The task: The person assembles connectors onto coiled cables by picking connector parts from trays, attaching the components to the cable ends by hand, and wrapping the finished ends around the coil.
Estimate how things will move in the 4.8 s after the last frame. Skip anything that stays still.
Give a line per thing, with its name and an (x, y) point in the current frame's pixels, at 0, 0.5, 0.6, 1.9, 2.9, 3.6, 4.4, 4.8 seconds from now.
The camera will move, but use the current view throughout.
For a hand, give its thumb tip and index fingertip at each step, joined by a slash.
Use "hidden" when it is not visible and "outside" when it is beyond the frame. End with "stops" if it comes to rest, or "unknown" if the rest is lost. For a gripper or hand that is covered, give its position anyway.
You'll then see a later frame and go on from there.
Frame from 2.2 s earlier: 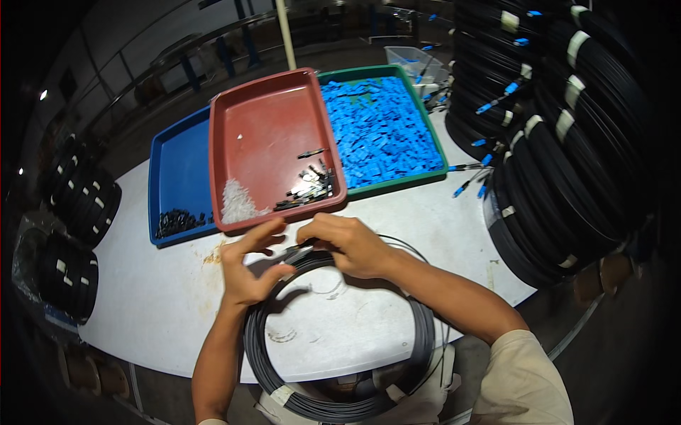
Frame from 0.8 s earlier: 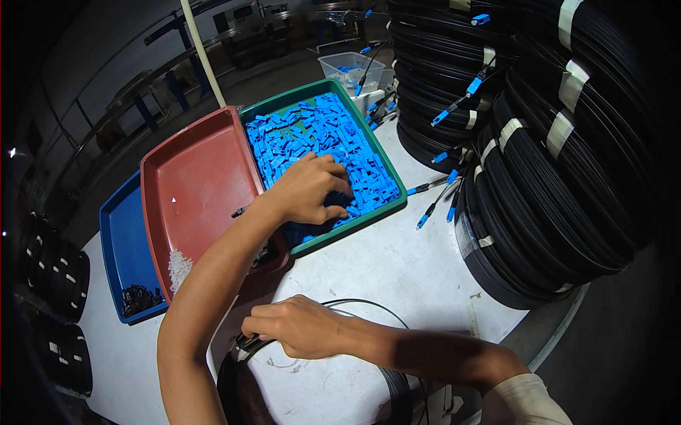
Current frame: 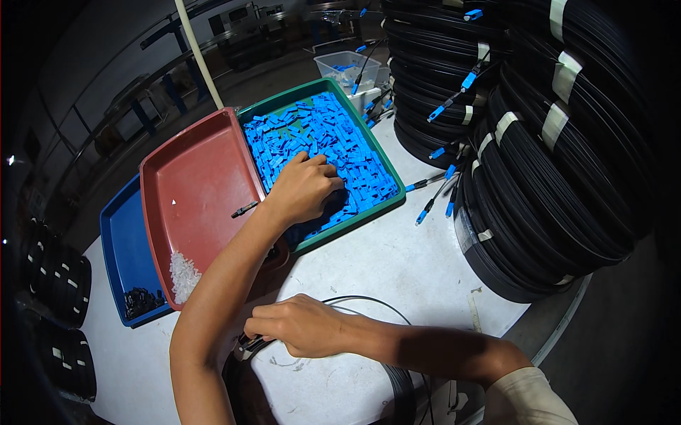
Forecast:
coiled black cable: (319, 380) (318, 383) (319, 384) (310, 400) (309, 402) (307, 403) (320, 386) (318, 380)
blue connector housing: hidden (326, 175) (308, 178) (229, 313) (250, 318) (251, 324) hidden hidden
left hand: (320, 199)/(336, 188) (326, 184)/(340, 177) (317, 181)/(327, 171) (231, 319)/(226, 308) (250, 328)/(243, 316) (253, 331)/(246, 320) (290, 228)/(274, 236) (315, 170)/(314, 156)
right hand: (274, 335)/(259, 333) (275, 336)/(259, 334) (273, 333)/(257, 332) (301, 303)/(259, 311) (286, 307)/(257, 312) (278, 315)/(255, 317) (276, 324)/(259, 326) (279, 328)/(252, 329)

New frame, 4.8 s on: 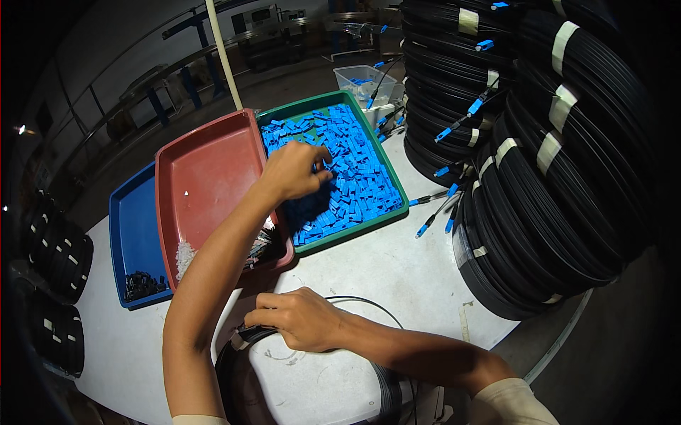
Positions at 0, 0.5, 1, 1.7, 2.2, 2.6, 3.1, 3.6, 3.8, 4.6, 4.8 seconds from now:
coiled black cable: (310, 376) (312, 374) (300, 388) (300, 395) stops
blue connector housing: hidden hidden (223, 225) (214, 293) (238, 306) (247, 312) (245, 309) (252, 325) (258, 323) (250, 321) (249, 319)
left hand: (326, 178)/(326, 164) (322, 183)/(329, 172) (223, 237)/(219, 235) (220, 299)/(206, 289) (246, 314)/(234, 304) (250, 318)/(242, 307) (248, 315)/(244, 302) (259, 329)/(255, 321) (266, 327)/(260, 323) (258, 325)/(252, 317) (253, 322)/(246, 314)
right hand: (277, 323)/(252, 321) (277, 325)/(250, 321) (272, 318)/(255, 317) (283, 306)/(263, 302) (277, 301)/(266, 296) (279, 304)/(268, 301) (270, 309)/(275, 298) (282, 307)/(276, 308) stops

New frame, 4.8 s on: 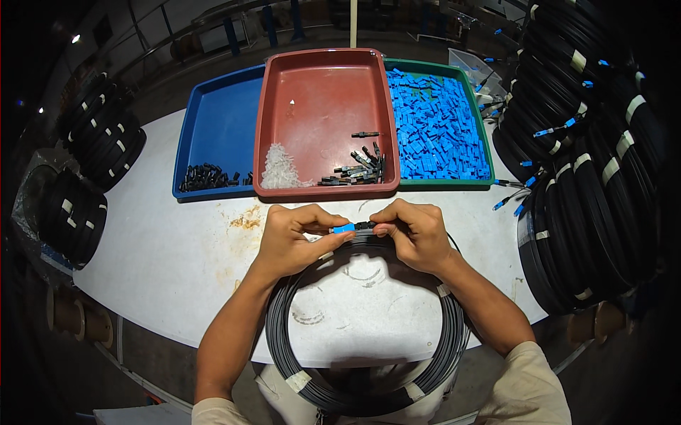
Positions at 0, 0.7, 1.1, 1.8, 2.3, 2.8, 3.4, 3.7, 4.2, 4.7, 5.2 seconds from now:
blue connector housing: (344, 228) (328, 237) hidden hidden hidden hidden hidden hidden hidden hidden hidden
left hand: (347, 232)/(343, 223) (353, 235)/(353, 223) (354, 240)/(356, 228) (351, 241)/(356, 229) (352, 244)/(355, 231) (353, 246)/(356, 234) (355, 246)/(358, 233) (355, 250)/(360, 241) (355, 247)/(360, 237) (355, 246)/(357, 234) (352, 246)/(356, 233)
right hand: (379, 222)/(376, 220) (366, 233)/(372, 225) (375, 238)/(371, 227) (366, 236)/(372, 228) (368, 236)/(371, 230) (367, 239)/(370, 230) (370, 238)/(370, 230) (367, 240)/(368, 231) (367, 237)/(368, 230) stops

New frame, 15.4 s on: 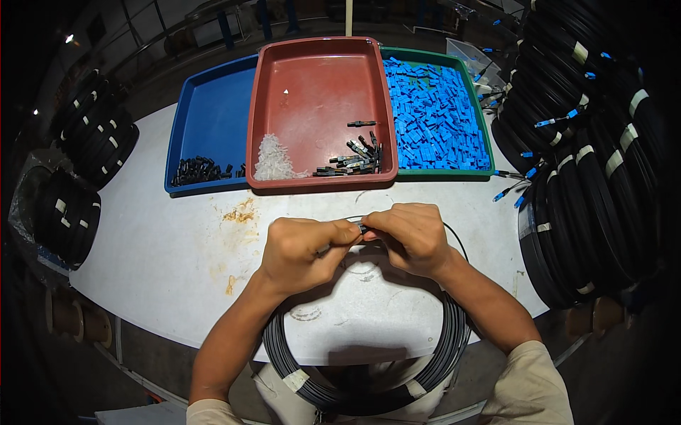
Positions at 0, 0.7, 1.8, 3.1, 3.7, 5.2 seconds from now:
blue connector housing: (325, 239) (325, 239) (334, 225) hidden (335, 224) (373, 295)
left hand: (351, 241)/(350, 237) (349, 244)/(350, 231) (343, 230)/(338, 189) (348, 242)/(355, 236) (346, 238)/(326, 159) (280, 347)/(235, 279)
right hand: (368, 235)/(367, 223) (368, 238)/(368, 224) (364, 226)/(370, 218) (372, 231)/(364, 225) (361, 224)/(362, 213) (529, 328)/(532, 311)

